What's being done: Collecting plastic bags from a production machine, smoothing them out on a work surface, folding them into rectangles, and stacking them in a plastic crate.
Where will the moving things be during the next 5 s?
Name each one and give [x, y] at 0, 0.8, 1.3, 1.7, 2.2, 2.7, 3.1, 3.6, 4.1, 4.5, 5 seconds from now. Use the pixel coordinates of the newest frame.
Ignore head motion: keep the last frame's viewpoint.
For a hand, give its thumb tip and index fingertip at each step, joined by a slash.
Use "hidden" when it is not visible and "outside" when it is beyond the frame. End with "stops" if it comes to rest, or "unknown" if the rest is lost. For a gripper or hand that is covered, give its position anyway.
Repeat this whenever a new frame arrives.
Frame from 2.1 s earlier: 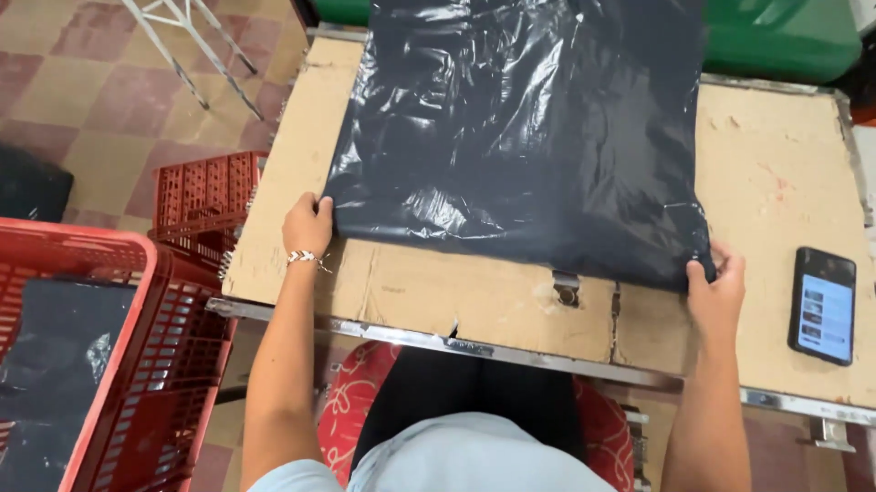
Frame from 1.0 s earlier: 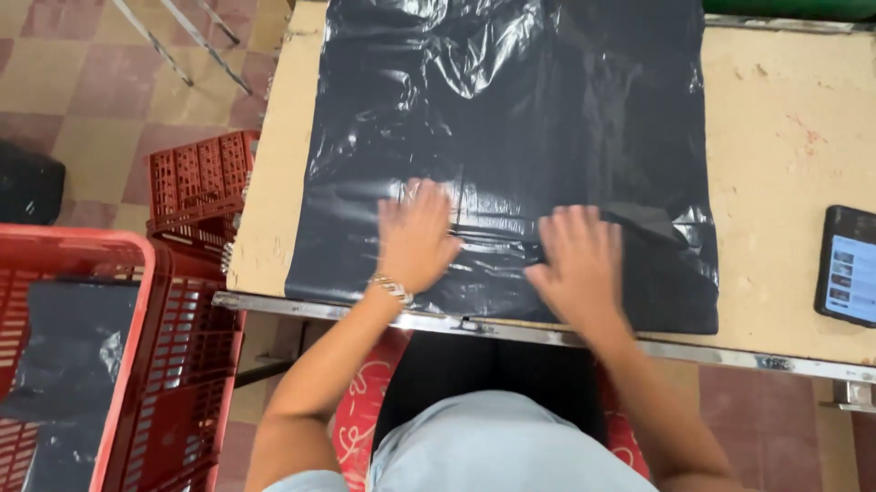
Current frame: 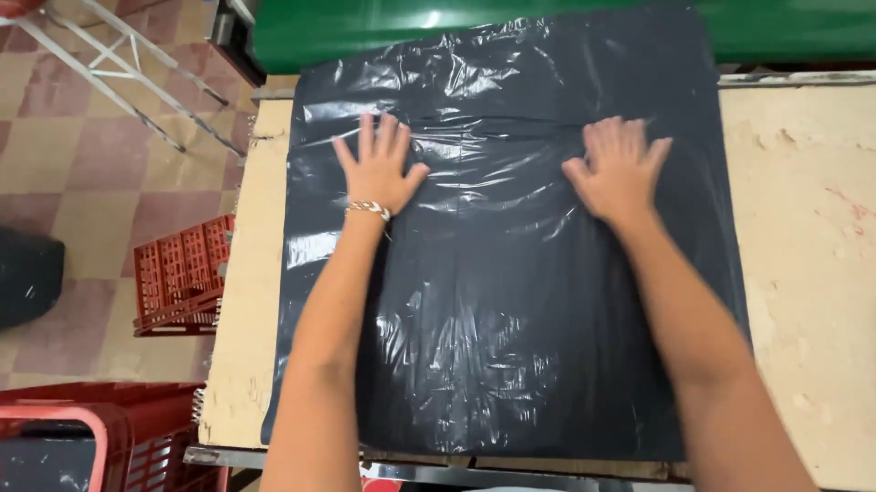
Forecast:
black plastic bag: [504, 225] [508, 216] [511, 215] [524, 263] [514, 281] [527, 286] [535, 265] [529, 345] [521, 338] [519, 324] [521, 319]
left hand: [427, 165]/[407, 122] [459, 191]/[458, 158] [437, 182]/[428, 154] [376, 183]/[359, 149] [258, 180]/[262, 167] [370, 173]/[366, 145] [287, 144]/[281, 141] [300, 400]/[303, 394] [496, 366]/[495, 317] [374, 316]/[347, 275] [428, 288]/[400, 235]
right hand: [570, 156]/[593, 124] [650, 90]/[688, 76] [668, 75]/[692, 56] [748, 156]/[737, 154] [746, 191]/[708, 178] [633, 169]/[644, 132] [770, 132]/[777, 132] [725, 423]/[713, 427] [462, 375]/[486, 321] [615, 323]/[668, 291] [579, 282]/[614, 242]

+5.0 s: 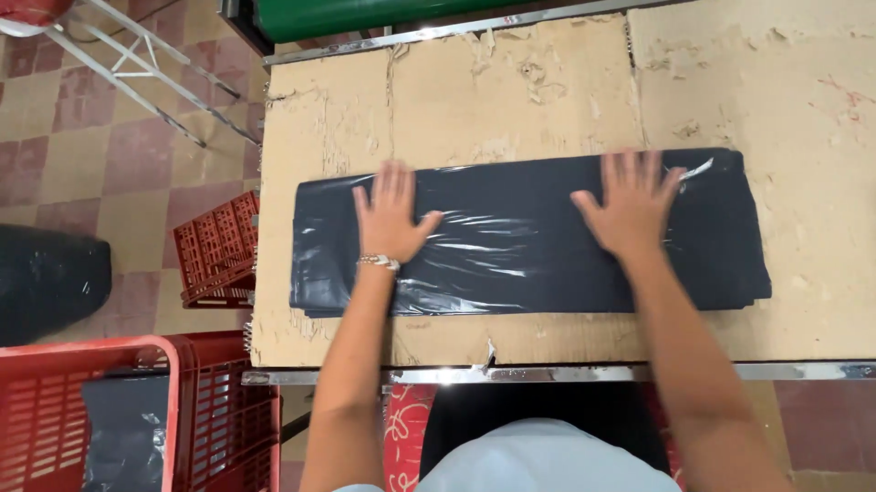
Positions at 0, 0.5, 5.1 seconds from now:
black plastic bag: [527, 235] [527, 231] outside
left hand: [437, 215]/[407, 168] [384, 313]/[385, 289] outside
right hand: [580, 195]/[612, 152] [474, 317]/[474, 265] [525, 300]/[520, 279]

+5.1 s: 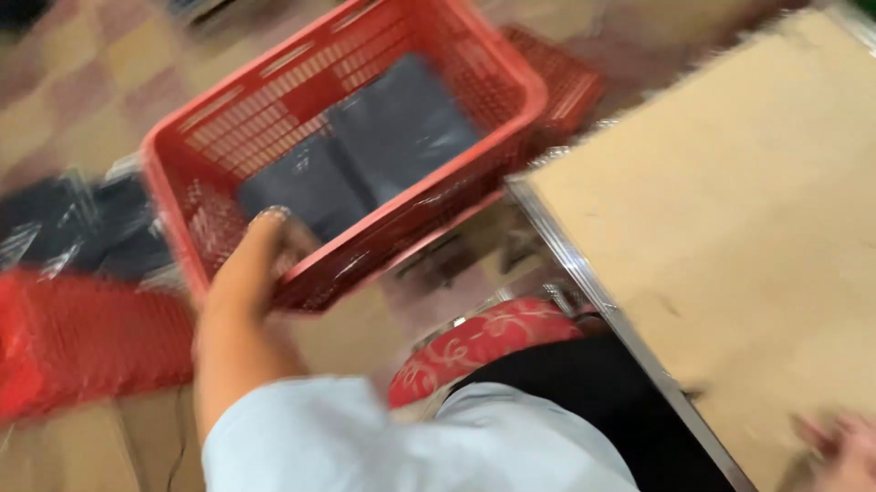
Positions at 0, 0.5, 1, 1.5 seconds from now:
left hand: [321, 261]/[297, 268] [445, 132]/[428, 98] outside outside
right hand: [861, 418]/[868, 400] outside outside outside

